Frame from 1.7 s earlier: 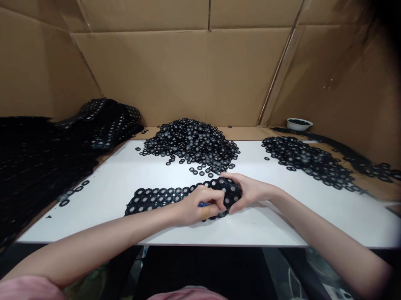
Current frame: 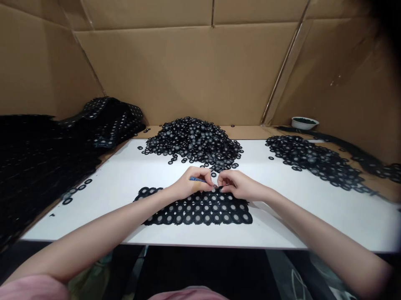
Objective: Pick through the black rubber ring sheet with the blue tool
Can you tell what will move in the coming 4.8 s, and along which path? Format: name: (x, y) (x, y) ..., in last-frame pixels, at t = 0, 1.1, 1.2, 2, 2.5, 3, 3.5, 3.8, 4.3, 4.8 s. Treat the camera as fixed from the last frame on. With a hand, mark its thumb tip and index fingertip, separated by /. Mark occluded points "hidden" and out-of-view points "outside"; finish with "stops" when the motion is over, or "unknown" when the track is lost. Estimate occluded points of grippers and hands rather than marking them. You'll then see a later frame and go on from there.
blue pick tool: (197, 179) (197, 180) (192, 177) (199, 187) (199, 188) (193, 184) (198, 193) stops
left hand: (213, 189)/(209, 188) (215, 191)/(210, 189) (213, 190)/(207, 187) (216, 200)/(213, 199) (218, 200)/(214, 200) (213, 199)/(208, 196) (216, 206)/(212, 205) (217, 209)/(214, 207) stops
right hand: (225, 190)/(222, 189) (224, 190)/(223, 189) (223, 192)/(223, 189) (226, 199)/(221, 187) (228, 211)/(219, 186) (228, 213)/(217, 187) (229, 214)/(218, 189) (229, 215)/(218, 189) (231, 222)/(216, 190) (232, 227)/(218, 194)

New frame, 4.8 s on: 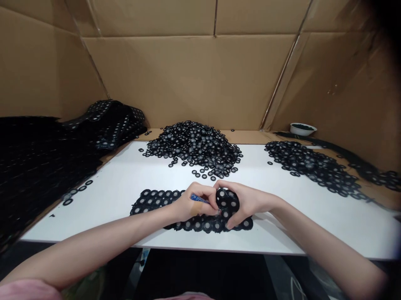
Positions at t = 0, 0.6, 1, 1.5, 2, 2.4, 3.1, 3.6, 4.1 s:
black rubber ring sheet: (192, 211) (191, 211) (190, 210) (188, 209) (198, 214) (201, 214) stops
blue pick tool: (199, 198) (200, 202) (201, 206) (201, 214) (190, 189) (193, 182) (196, 186) stops
left hand: (219, 213)/(214, 212) (219, 221)/(213, 218) (218, 223)/(214, 220) (220, 231)/(218, 227) (212, 206)/(206, 202) (211, 191)/(206, 190) (213, 196)/(209, 194) (214, 199)/(211, 199) (215, 199)/(211, 199)
right hand: (231, 231)/(217, 197) (232, 231)/(216, 197) (232, 232)/(219, 200) (233, 233)/(217, 200) (240, 230)/(223, 198) (221, 194)/(222, 194) (222, 201)/(221, 195) (225, 200)/(224, 197) (226, 200)/(225, 197)

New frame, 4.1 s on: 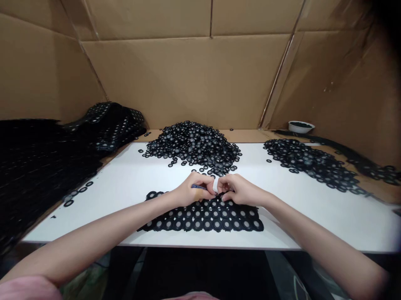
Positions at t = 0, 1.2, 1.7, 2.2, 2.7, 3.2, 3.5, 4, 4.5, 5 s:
blue pick tool: (198, 187) (202, 179) (202, 178) (202, 180) (202, 182) (205, 183) (203, 186) (200, 190) stops
left hand: (214, 197)/(210, 197) (215, 195)/(213, 194) (215, 196)/(214, 194) (215, 196)/(215, 195) (217, 196)/(214, 195) (221, 196)/(219, 190) (223, 193)/(221, 191) (221, 193)/(217, 197) (218, 198)/(214, 200) (220, 198)/(217, 202)
right hand: (225, 199)/(224, 195) (226, 199)/(221, 195) (226, 199)/(222, 194) (224, 199)/(221, 195) (224, 200)/(223, 194) (223, 199)/(224, 193) (221, 202)/(222, 193) (221, 208)/(225, 197) (223, 210)/(223, 198) (224, 210)/(223, 199)

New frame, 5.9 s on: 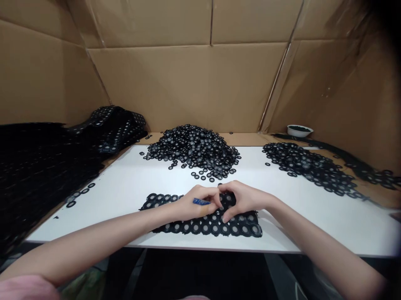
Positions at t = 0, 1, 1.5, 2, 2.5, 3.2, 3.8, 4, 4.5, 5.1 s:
black rubber ring sheet: (200, 218) (198, 212) (199, 212) (198, 212) (198, 212) (199, 212) (197, 210) (197, 210) (197, 210) (210, 212)
blue pick tool: (200, 202) (193, 189) (196, 197) (197, 200) (200, 201) (191, 196) (197, 211) (198, 211) (200, 213) (195, 184)
left hand: (217, 207)/(218, 209) (214, 196)/(210, 194) (214, 206)/(212, 207) (216, 207)/(213, 212) (217, 213)/(215, 216) (216, 211)/(210, 211) (220, 217)/(214, 222) (220, 219)/(215, 225) (221, 224)/(218, 227) (212, 190)/(208, 191)
right hand: (223, 223)/(219, 204) (224, 218)/(218, 198) (225, 219)/(218, 198) (225, 219)/(219, 200) (224, 219)/(219, 200) (229, 228)/(219, 198) (229, 227)/(216, 197) (229, 229)/(215, 198) (232, 232)/(217, 199) (218, 195)/(221, 196)

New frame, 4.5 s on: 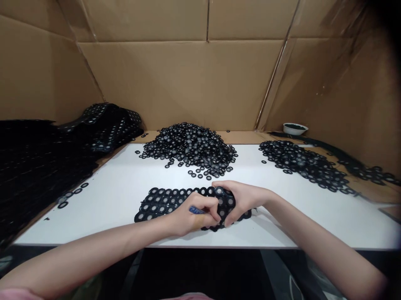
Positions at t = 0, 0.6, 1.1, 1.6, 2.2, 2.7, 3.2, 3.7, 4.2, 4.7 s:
black rubber ring sheet: (194, 208) (207, 210) stops
blue pick tool: (197, 211) (192, 182) (194, 184) (195, 184) (192, 188) (197, 192) (189, 188) (193, 198) (196, 199) (196, 200)
left hand: (218, 221)/(215, 225) (209, 188)/(205, 189) (212, 191)/(207, 192) (212, 192)/(208, 193) (210, 197)/(207, 197) (213, 201)/(211, 203) (211, 199)/(206, 199) (213, 207)/(210, 209) (215, 211)/(211, 213) (215, 214)/(211, 216)
right hand: (230, 230)/(214, 197) (216, 192)/(218, 193) (217, 193)/(219, 193) (216, 202)/(218, 193) (216, 203)/(218, 196) (216, 204)/(216, 198) (221, 220)/(218, 199) stops

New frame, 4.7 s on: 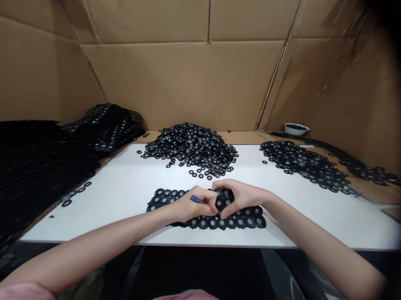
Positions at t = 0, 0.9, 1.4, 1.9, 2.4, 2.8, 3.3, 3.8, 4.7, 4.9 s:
black rubber ring sheet: (206, 212) (207, 210) (207, 210) (207, 211) (207, 210) (207, 210) (207, 210) (215, 209) stops
blue pick tool: (197, 200) (196, 203) (196, 203) (198, 206) (199, 205) (200, 207) (198, 205) (191, 191) (194, 186) (194, 187)
left hand: (215, 214)/(212, 216) (218, 216)/(213, 217) (219, 216)/(212, 217) (218, 221)/(215, 224) (218, 221)/(215, 223) (219, 225)/(216, 228) (218, 224)/(215, 226) (213, 207)/(208, 204) (209, 191)/(208, 193) (210, 192)/(209, 195)
right hand: (222, 221)/(218, 201) (225, 226)/(210, 191) (226, 228)/(209, 191) (227, 228)/(208, 188) (227, 229)/(209, 186) (227, 229)/(208, 191) (227, 229)/(208, 191) (234, 224)/(215, 191) (218, 195)/(219, 192) (219, 194)/(220, 193)

